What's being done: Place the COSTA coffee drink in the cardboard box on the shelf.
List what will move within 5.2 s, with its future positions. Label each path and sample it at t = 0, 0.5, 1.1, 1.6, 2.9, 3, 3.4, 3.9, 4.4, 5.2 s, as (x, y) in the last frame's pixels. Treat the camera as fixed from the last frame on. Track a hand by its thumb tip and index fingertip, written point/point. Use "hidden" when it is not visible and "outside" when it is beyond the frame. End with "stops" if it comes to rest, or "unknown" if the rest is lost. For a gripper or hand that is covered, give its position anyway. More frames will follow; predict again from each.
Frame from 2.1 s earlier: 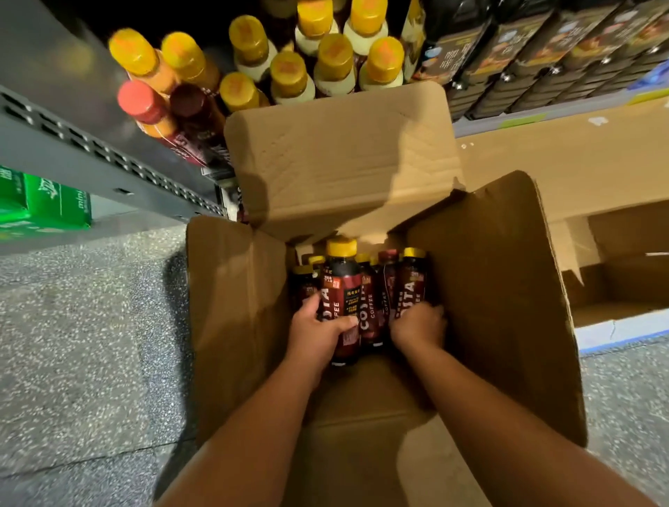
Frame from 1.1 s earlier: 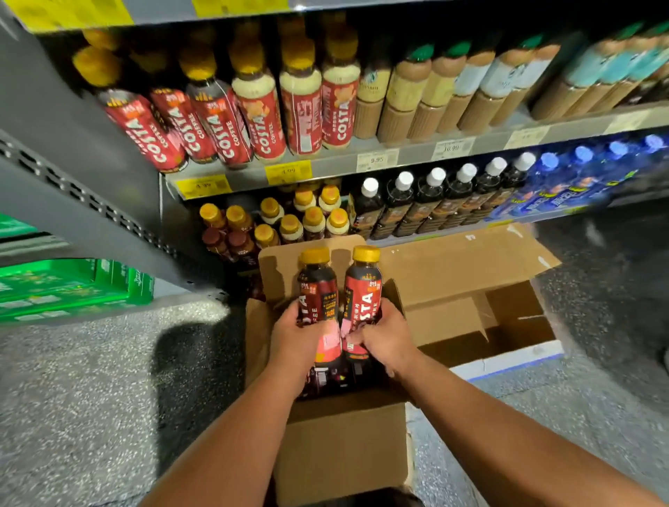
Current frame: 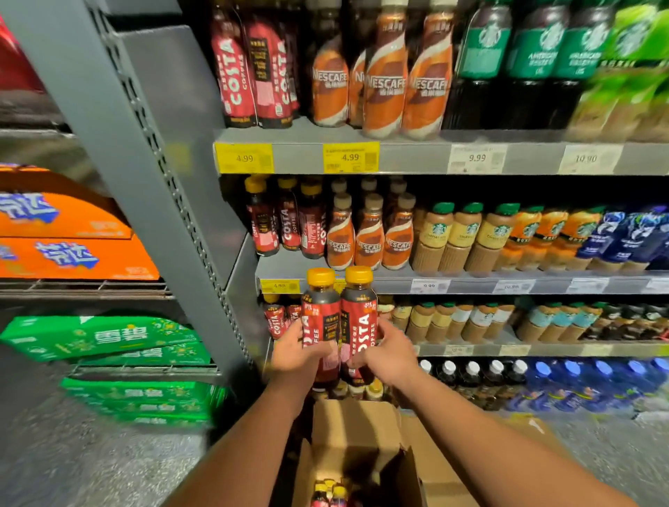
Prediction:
Costa black coffee bottle with yellow cap: (321, 327) (272, 247) (280, 229) (278, 239) (286, 236) (287, 236) (285, 234) (277, 231) stops
Costa black coffee bottle with yellow cap: (359, 324) (309, 242) (308, 228) (306, 231) stops
left hand: (344, 350)/(332, 325) (281, 264)/(276, 244) (291, 239)/(271, 229) (286, 253)/(277, 239) (289, 257)/(275, 244) (290, 256)/(274, 244) (286, 264)/(275, 251) (329, 313)/(327, 309) (354, 402)/(353, 399) outside/(348, 505)
right hand: (352, 366)/(357, 333) (296, 274)/(307, 248) (295, 244)/(306, 232) (291, 247)/(306, 239) (303, 252)/(318, 245) (308, 254)/(321, 244) (315, 265)/(326, 259) (349, 314)/(360, 309) (380, 406)/(381, 404) outside

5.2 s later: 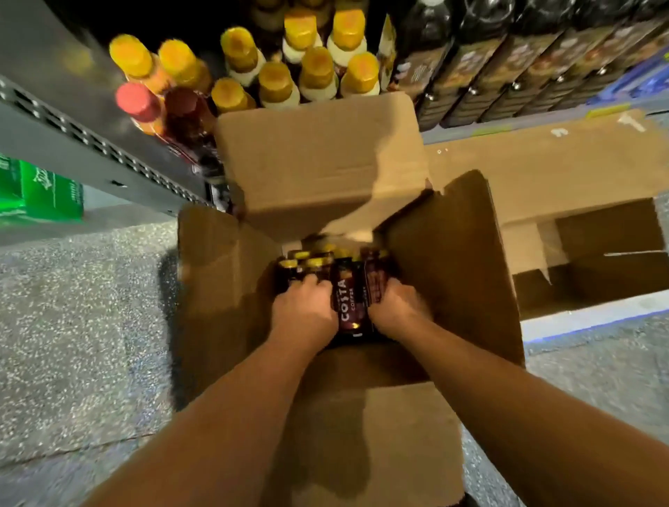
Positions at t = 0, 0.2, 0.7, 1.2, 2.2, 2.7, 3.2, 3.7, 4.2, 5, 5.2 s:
Costa purple-trimmed bottle with red cap: (374, 280) (374, 280) (374, 285) (376, 285) (430, 226) hidden hidden hidden hidden hidden hidden
left hand: (333, 300)/(329, 287) (335, 304)/(330, 288) (341, 284)/(332, 256) (348, 262)/(344, 253) (397, 96)/(391, 109) unknown
right hand: (371, 302)/(383, 287) (361, 302)/(378, 294) (355, 308)/(377, 293) (369, 304)/(387, 289) (389, 266)/(385, 203) unknown

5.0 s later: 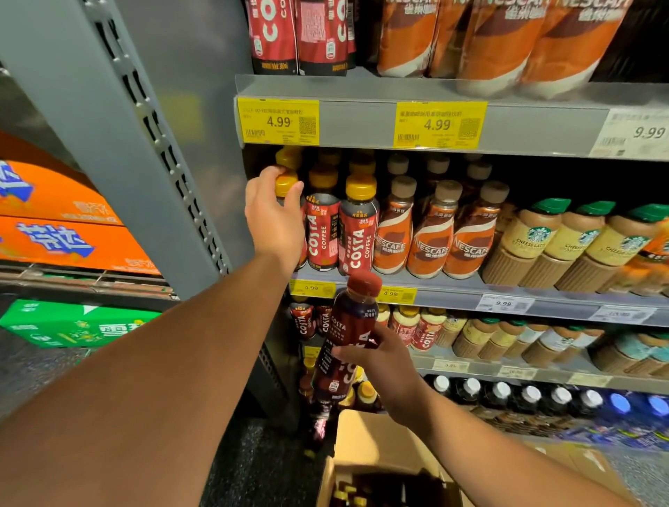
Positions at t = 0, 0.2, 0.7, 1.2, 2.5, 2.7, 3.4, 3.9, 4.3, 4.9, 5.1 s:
Costa purple-trimmed bottle with red cap: (346, 337) (347, 324) (345, 307) (339, 292) outside outside hidden hidden hidden hidden hidden
left hand: (296, 181)/(285, 171) (292, 185)/(279, 179) (279, 198)/(257, 164) (296, 234)/(285, 217) outside outside unknown
right hand: (334, 354)/(337, 327) (336, 341)/(337, 317) (328, 327)/(336, 301) (319, 309)/(327, 289) (318, 65)/(357, 0) (301, 29)/outside unknown

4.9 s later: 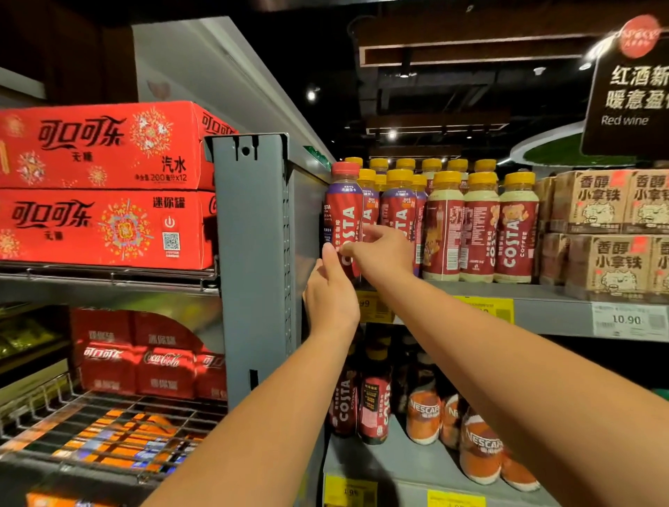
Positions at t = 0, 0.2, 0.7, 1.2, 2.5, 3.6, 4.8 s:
left hand: (322, 243)/(337, 253) (322, 246)/(335, 256) (362, 301)/(353, 291) outside outside outside outside
right hand: (343, 241)/(358, 227) (337, 240)/(356, 236) (404, 295)/(413, 298) outside outside outside outside

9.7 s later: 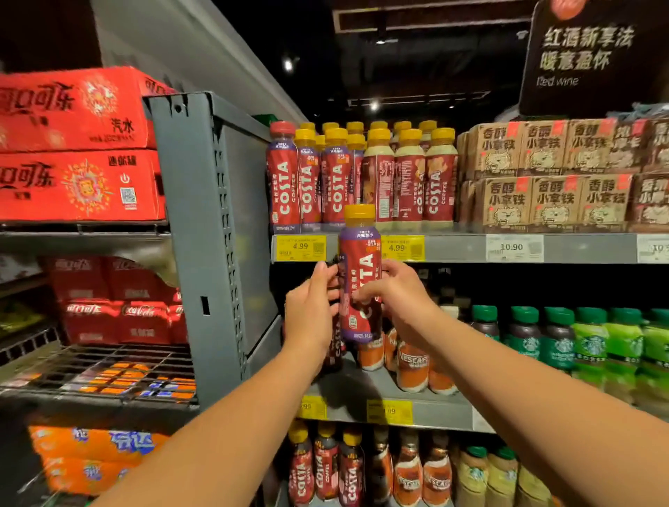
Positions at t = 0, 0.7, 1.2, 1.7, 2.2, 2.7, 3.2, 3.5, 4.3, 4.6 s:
Costa purple-trimmed bottle with yellow cap: (360, 274) (323, 157) (316, 163) (317, 174) (314, 175) (314, 175) hidden hidden hidden hidden
left hand: (324, 260)/(342, 264) (282, 171)/(314, 180) (287, 180)/(312, 191) (289, 187)/(307, 201) (307, 207)/(310, 213) (383, 322)/(372, 315) outside outside outside outside
right hand: (351, 298)/(357, 269) (316, 174)/(321, 164) (310, 177)/(316, 164) (309, 186)/(327, 177) (336, 202)/(344, 201) (402, 340)/(422, 334) outside outside outside outside

